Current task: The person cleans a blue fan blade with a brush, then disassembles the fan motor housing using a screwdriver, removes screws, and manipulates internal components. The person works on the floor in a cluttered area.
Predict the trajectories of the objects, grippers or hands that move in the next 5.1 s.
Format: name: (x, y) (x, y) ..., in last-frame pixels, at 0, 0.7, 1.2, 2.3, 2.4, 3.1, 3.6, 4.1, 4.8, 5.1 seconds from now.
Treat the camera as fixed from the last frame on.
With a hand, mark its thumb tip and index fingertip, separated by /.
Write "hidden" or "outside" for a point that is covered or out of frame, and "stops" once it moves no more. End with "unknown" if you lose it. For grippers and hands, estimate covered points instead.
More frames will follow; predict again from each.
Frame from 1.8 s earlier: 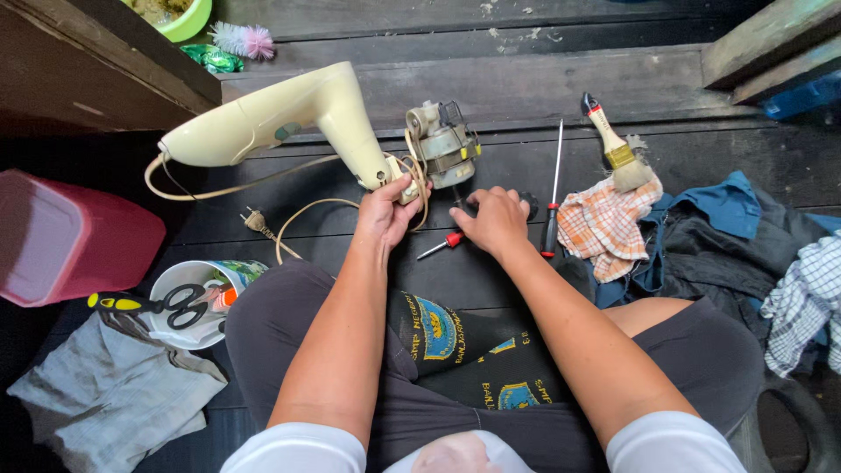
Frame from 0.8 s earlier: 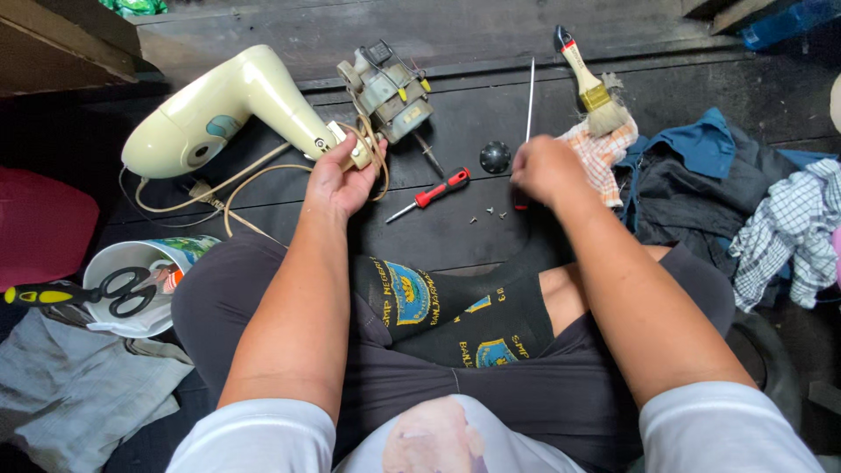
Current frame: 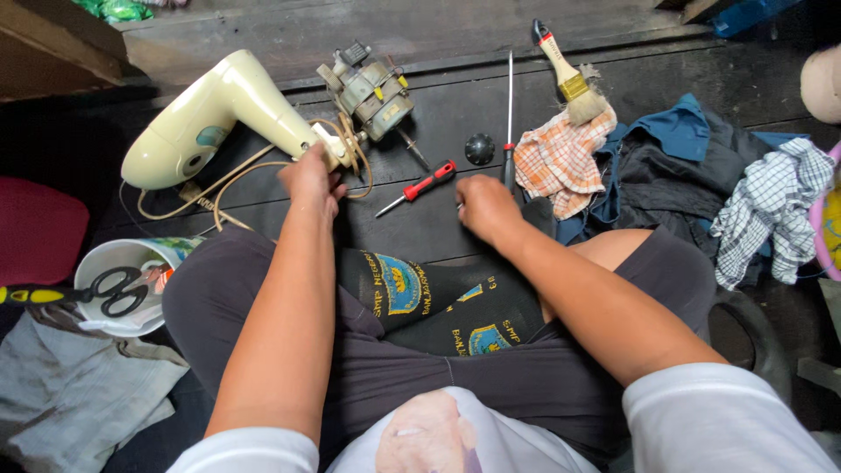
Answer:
orange checkered cloth: (562, 158) (562, 158) (562, 158) (562, 158) (562, 158) (562, 158) (577, 152) (590, 183) (622, 165) (587, 155)
wooden-handled paintbrush: (568, 75) (568, 75) (568, 75) (541, 117) (542, 115) (539, 118) (562, 109) stops
small metal screws: (461, 205) hidden hidden hidden hidden hidden hidden (653, 80) stops
grey scrap of debris: (590, 72) (590, 72) (590, 72) (590, 72) (590, 72) outside hidden hidden hidden hidden
left hand: (320, 142)/(315, 156) (430, 141)/(427, 126) (521, 158)/(519, 135) (527, 113)/(546, 93) (528, 114)/(550, 91) (528, 115)/(551, 82) (546, 164)/(540, 129) (579, 180)/(572, 147) (615, 162)/(593, 128) (528, 138)/(513, 122)
right hand: (465, 208)/(465, 201) (508, 191)/(509, 178) (594, 154)/(592, 149) (634, 97)/(639, 80) (618, 86)/(620, 67) outside (606, 68)/(615, 56) (601, 151)/(586, 124) (634, 107)/(643, 89) (625, 86)/(631, 81)

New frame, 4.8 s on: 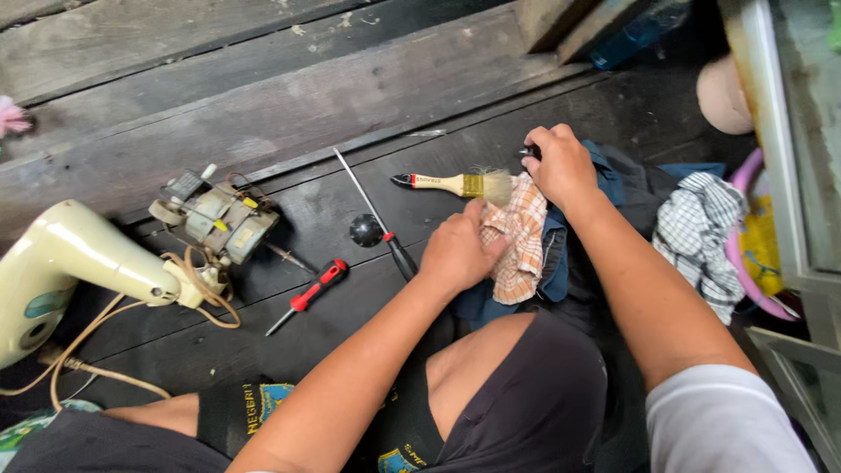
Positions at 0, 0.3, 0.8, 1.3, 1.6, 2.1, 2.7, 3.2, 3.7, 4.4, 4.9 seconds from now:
round black knob: (365, 230) (365, 231) (365, 233) (366, 207) (366, 191) (432, 146) (442, 132) (432, 123) (379, 3) outside outside
orange checkered cloth: (516, 239) (480, 235) stops
left hand: (506, 241)/(480, 203) (409, 229)/(391, 213) (374, 235)/(362, 222) (368, 245)/(359, 224) (379, 203)/(369, 179) (421, 148)/(431, 132) (428, 135)/(441, 123) (417, 123)/(420, 111) (370, 114)/(326, 85) (348, 134)/(310, 86) (101, 291)/(123, 282)
right hand: (527, 163)/(531, 143) (515, 140)/(520, 135) (521, 150)/(529, 129) (383, 238)/(399, 228) (490, 136)/(493, 133) (509, 145)/(523, 126) (523, 127)/(528, 128) (438, 111)/(435, 113) outside outside (281, 248)/(292, 237)

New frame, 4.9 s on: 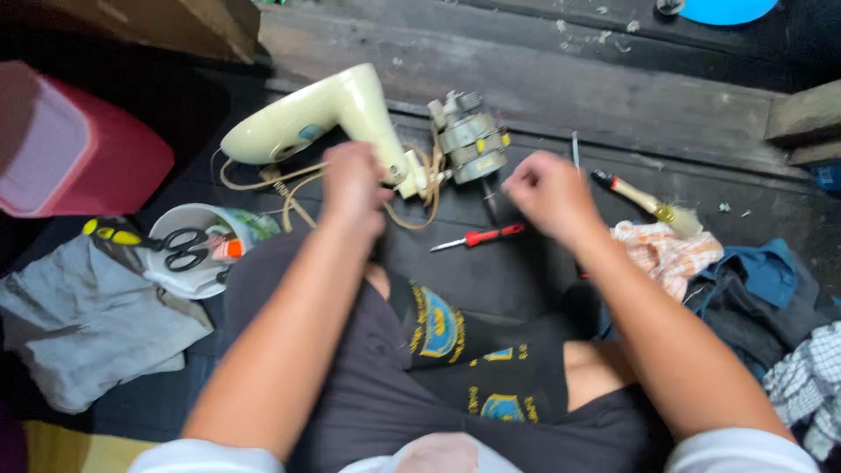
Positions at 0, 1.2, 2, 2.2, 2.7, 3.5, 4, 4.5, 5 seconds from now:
left hand: (368, 146)/(378, 148) (459, 191)/(452, 175) (446, 151)/(453, 144) (446, 150)/(453, 145) (458, 145)/(446, 149) (458, 142)/(445, 148) stops
right hand: (509, 186)/(520, 183) (499, 193)/(504, 194) (450, 195)/(464, 169) (454, 189)/(462, 179) (472, 165)/(459, 173) (467, 168)/(459, 171) (471, 165)/(460, 172) stops

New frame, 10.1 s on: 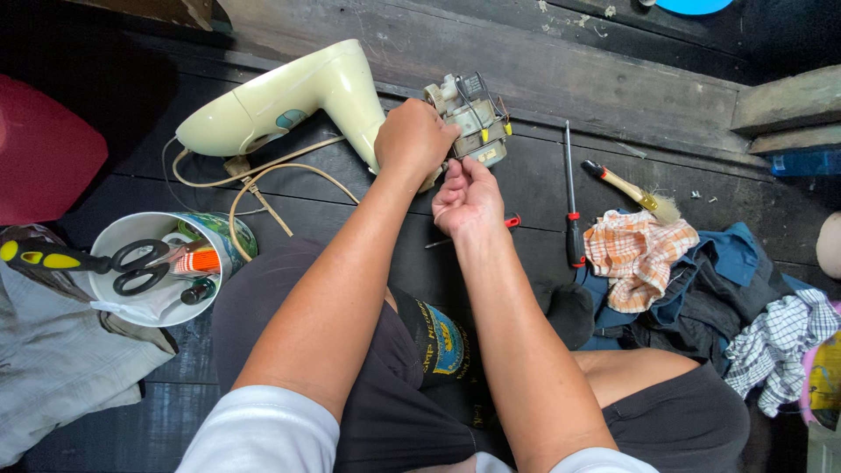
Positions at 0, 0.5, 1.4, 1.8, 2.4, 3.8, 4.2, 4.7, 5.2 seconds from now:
cream fan stand with cord: (293, 95) (293, 95) (293, 95) (293, 95) (293, 95) (297, 96) (331, 81) (437, 23) (456, 43)
grey metal fan motor: (472, 121) (471, 120) (474, 127) (474, 127) (474, 127) (474, 127) (485, 158) (507, 183) (484, 177)
short red and black screwdriver: (509, 222) (509, 222) (509, 222) (509, 222) (509, 222) (509, 222) (509, 222) (509, 222) (466, 251)
metal pivot bolt: (445, 166) (446, 164) (505, 160) (540, 157) (682, 191) hidden hidden hidden hidden
left hand: (457, 129)/(440, 133) (459, 128)/(439, 134) (479, 103)/(475, 108) (531, 147)/(531, 149) (558, 211)/(556, 205) (401, 138)/(361, 145) (418, 150)/(391, 135) (456, 141)/(443, 109) (439, 120)/(429, 91)
right hand: (467, 156)/(458, 162) (463, 156)/(459, 161) (518, 164)/(516, 163) (560, 161)/(556, 161) (700, 193)/(701, 193) (483, 189)/(484, 184) (483, 222)/(488, 222) (486, 258)/(486, 239) (475, 264)/(475, 237)

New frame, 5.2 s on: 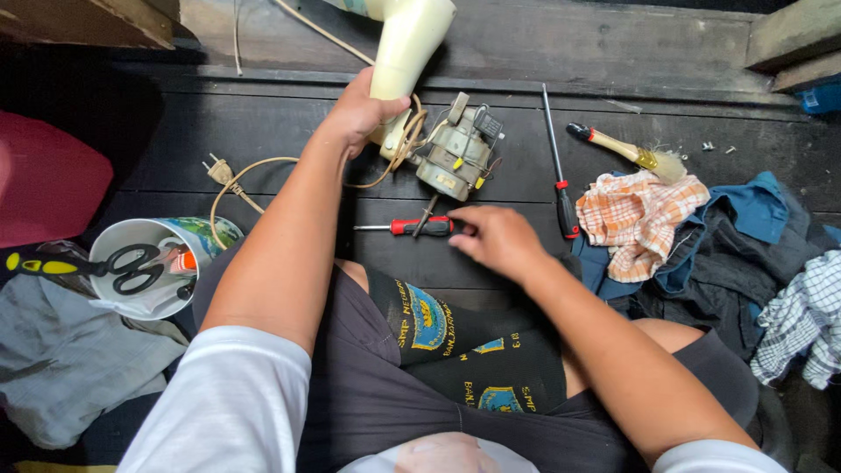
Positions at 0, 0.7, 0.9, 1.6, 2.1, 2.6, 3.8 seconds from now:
cream fan stand with cord: (401, 20) (422, 12) stops
grey metal fan motor: (456, 154) (467, 149) (476, 148) (471, 133) stops
short red and black screwdriver: (410, 227) (520, 212) (569, 183) (530, 114) (528, 111) (523, 106) (517, 112)
left hand: (407, 102)/(397, 74) (455, 179)/(451, 143) (475, 204)/(475, 161) (471, 192)/(475, 165) (470, 189)/(443, 132) stops
right hand: (455, 243)/(453, 215) (542, 213)/(544, 200) (572, 158)/(568, 151) (566, 75)/(565, 58) (558, 68)/(555, 55) (547, 60)/(544, 57) (518, 75)/(533, 73)

